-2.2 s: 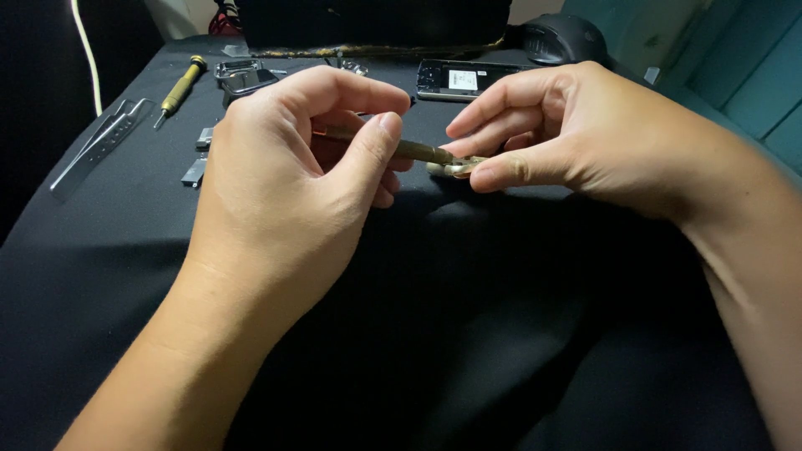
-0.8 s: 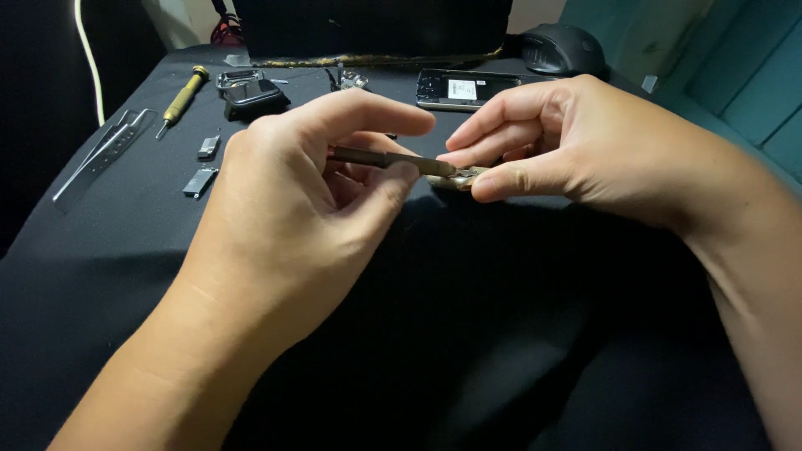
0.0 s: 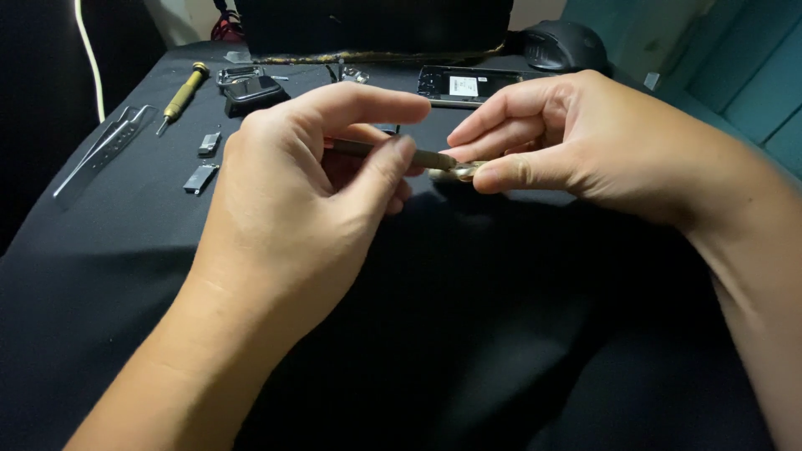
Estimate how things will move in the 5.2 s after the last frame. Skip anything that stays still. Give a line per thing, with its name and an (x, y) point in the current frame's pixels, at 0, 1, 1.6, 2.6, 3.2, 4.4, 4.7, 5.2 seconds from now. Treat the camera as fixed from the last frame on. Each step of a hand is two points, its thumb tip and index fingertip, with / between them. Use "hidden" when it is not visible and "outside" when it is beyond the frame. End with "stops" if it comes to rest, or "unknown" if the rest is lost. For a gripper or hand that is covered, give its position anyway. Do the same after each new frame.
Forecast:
brass precision screwdriver with red band: (380, 152) (298, 103) (303, 105) (306, 108) (216, 25) (127, 62) (110, 63) (125, 65)
gold smartwatch case: (460, 173) (450, 162) (445, 164) (443, 165) (439, 169) (439, 165) (430, 164) (443, 172)
left hand: (409, 145)/(436, 116) (307, 67)/(327, 56) (310, 73)/(327, 57) (315, 77)/(326, 53) outside/(188, 28) (38, 32)/(102, 24) (30, 52)/(108, 38) (56, 46)/(124, 38)
right hand: (475, 191)/(451, 148) (420, 190)/(457, 126) (441, 186)/(442, 104) (441, 192)/(437, 100) (449, 193)/(433, 106) (422, 179)/(437, 116) (422, 172)/(434, 116) (424, 203)/(421, 108)

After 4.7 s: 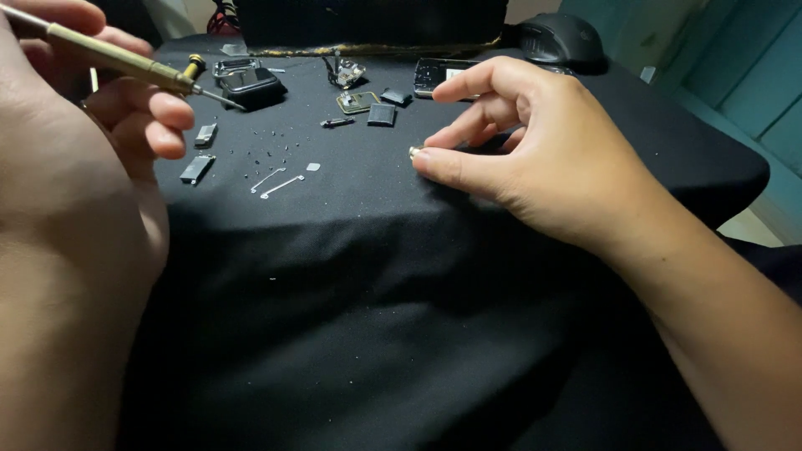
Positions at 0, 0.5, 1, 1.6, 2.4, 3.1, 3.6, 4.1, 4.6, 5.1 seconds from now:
brass precision screwdriver with red band: (105, 51) (121, 53) (126, 55) (99, 48) (133, 62) (206, 75) (288, 73) (305, 81) (310, 81) (311, 81)
gold smartwatch case: (426, 154) (439, 162) (440, 166) (425, 163) stops
left hand: (25, 40)/(103, 26) (51, 33)/(119, 26) (42, 26)/(118, 24) (120, 35)/(109, 18) (160, 58)/(145, 40) (243, 74)/(221, 59) (311, 63)/(293, 53) (327, 73)/(311, 58) (335, 76)/(315, 57) (337, 78)/(318, 60)
right hand: (418, 162)/(430, 107) (420, 193)/(417, 98) (423, 199)/(418, 120) (411, 191)/(405, 114) (418, 181)/(403, 124) (411, 171)/(401, 129) (405, 153)/(407, 132) (410, 148)/(418, 151) stops

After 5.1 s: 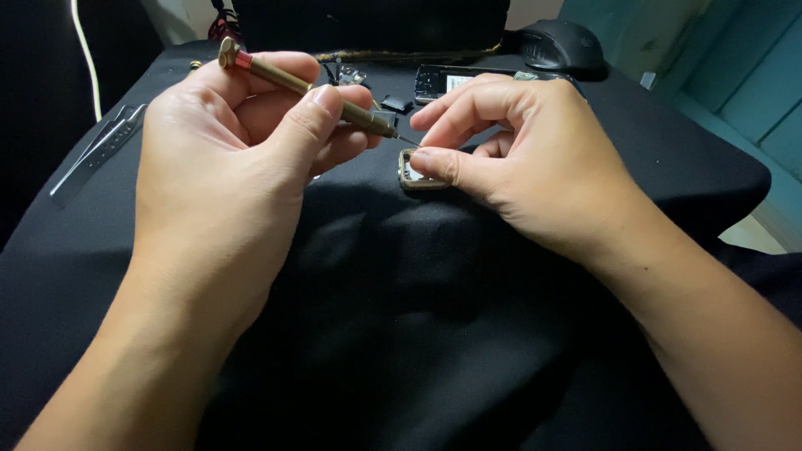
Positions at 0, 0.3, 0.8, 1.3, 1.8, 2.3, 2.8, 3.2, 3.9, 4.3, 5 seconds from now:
brass precision screwdriver with red band: (313, 93) (307, 91) (311, 67) (342, 84) (356, 92) (364, 84) (376, 81) (374, 83) (374, 85) (377, 83) (275, 74)
gold smartwatch case: (422, 172) (422, 172) (428, 191) (435, 193) stops
left hand: (339, 89)/(320, 72) (321, 83)/(306, 69) (325, 65)/(244, 37) (358, 77)/(276, 1) (377, 88)/(309, 13) (388, 93)/outside (396, 92)/outside (388, 99)/outside (390, 101)/outside (399, 101)/outside (272, 57)/(203, 20)
right hand: (412, 161)/(421, 160) (418, 192)/(411, 129) (422, 221)/(437, 135) (425, 220)/(444, 145) (425, 221)/(442, 145) (423, 225)/(440, 147) (429, 226)/(446, 149) (430, 229)/(449, 151) (427, 230)/(450, 155) (430, 228)/(449, 153) (429, 220)/(449, 151)

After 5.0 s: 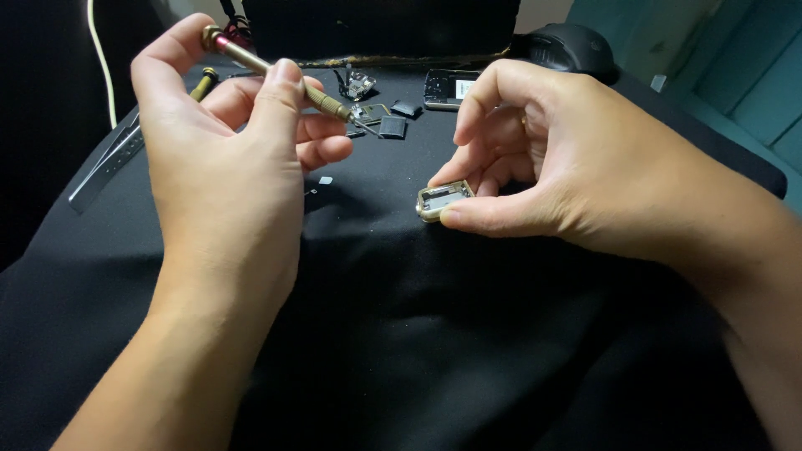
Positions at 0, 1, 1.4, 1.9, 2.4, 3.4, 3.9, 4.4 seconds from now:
brass precision screwdriver with red band: (288, 81) (295, 88) (306, 89) (346, 98) (346, 97) (343, 113) stops
gold smartwatch case: (445, 200) (442, 189) (442, 180) (437, 192) (436, 195) (437, 188) stops
left hand: (287, 66)/(219, 30) (292, 69)/(229, 34) (305, 71)/(239, 33) (362, 102)/(295, 40) (355, 103)/(296, 38) (363, 102)/(288, 55) (360, 100)/(287, 52) (359, 97)/(277, 51)
right hand: (441, 226)/(461, 157) (425, 238)/(454, 151) (422, 200)/(436, 178) (424, 210)/(421, 198) (426, 218)/(418, 193) (422, 209)/(443, 148) (429, 207)/(448, 148) (443, 216)/(459, 155)

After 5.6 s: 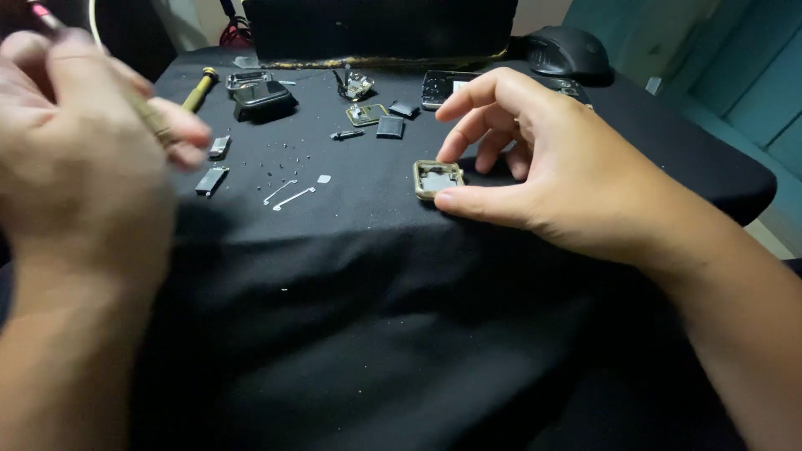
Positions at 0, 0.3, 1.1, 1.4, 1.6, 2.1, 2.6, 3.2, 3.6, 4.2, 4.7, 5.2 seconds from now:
brass precision screwdriver with red band: (115, 85) (101, 106) (152, 94) (166, 91) (218, 94) (406, 106) (392, 110) (392, 114) (394, 116) stops
small silver and black watch module: (219, 147) (219, 147) (227, 138) (229, 136) (273, 140) (447, 155) (444, 167) (441, 171) (440, 172) stops
left hand: (76, 41)/(113, 59) (151, 108)/(182, 117) (235, 136)/(201, 161) (214, 142)/(198, 157) (298, 97)/(249, 141) (440, 139)/(366, 183) (449, 207)/(422, 174) (450, 210)/(438, 172) (455, 210)/(436, 171) (449, 208)/(437, 176) stops
right hand: (441, 200)/(436, 123) (451, 197)/(433, 123) (459, 183)/(434, 115) (464, 177)/(439, 112) (467, 152)/(454, 106) (449, 173)/(459, 169) (452, 172)/(461, 171) (452, 178)/(459, 181) (452, 176)/(455, 183) (440, 175)/(453, 181) stops

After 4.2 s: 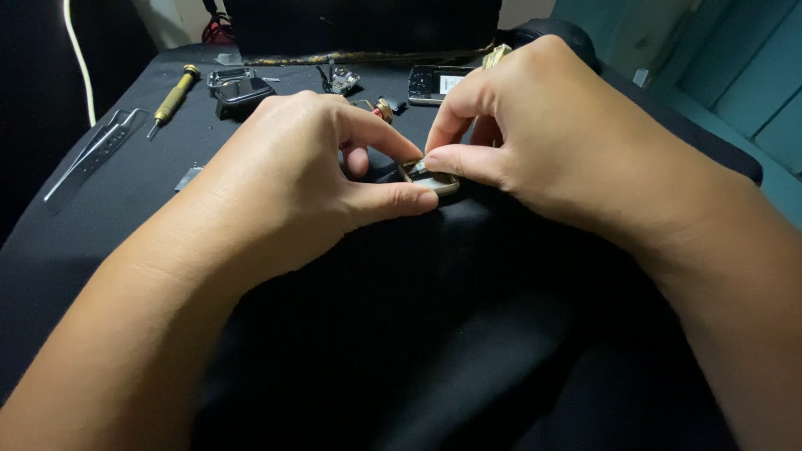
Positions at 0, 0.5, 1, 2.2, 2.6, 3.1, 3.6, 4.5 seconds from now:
brass precision screwdriver with red band: (375, 113) (379, 112) (381, 113) (386, 113) (394, 94) (369, 80) (339, 105) (334, 74)
gold smartwatch case: (429, 179) (427, 179) (428, 180) (432, 181) (437, 166) (441, 123) (430, 114) (453, 94)
small silver and black watch module: (420, 167) (417, 169) (418, 170) (423, 169) (438, 149) (440, 106) (434, 100) (463, 87)
left hand: (432, 204)/(420, 172) (430, 204)/(418, 175) (431, 206)/(418, 170) (433, 207)/(428, 165) (447, 189)/(447, 134) (411, 125)/(420, 144) (403, 104)/(401, 123) (447, 90)/(433, 110)
right hand: (423, 170)/(436, 177) (419, 172)/(433, 176) (422, 168)/(430, 175) (426, 168)/(431, 176) (442, 160)/(428, 136) (453, 108)/(420, 113) (449, 125)/(398, 95) (462, 110)/(426, 59)

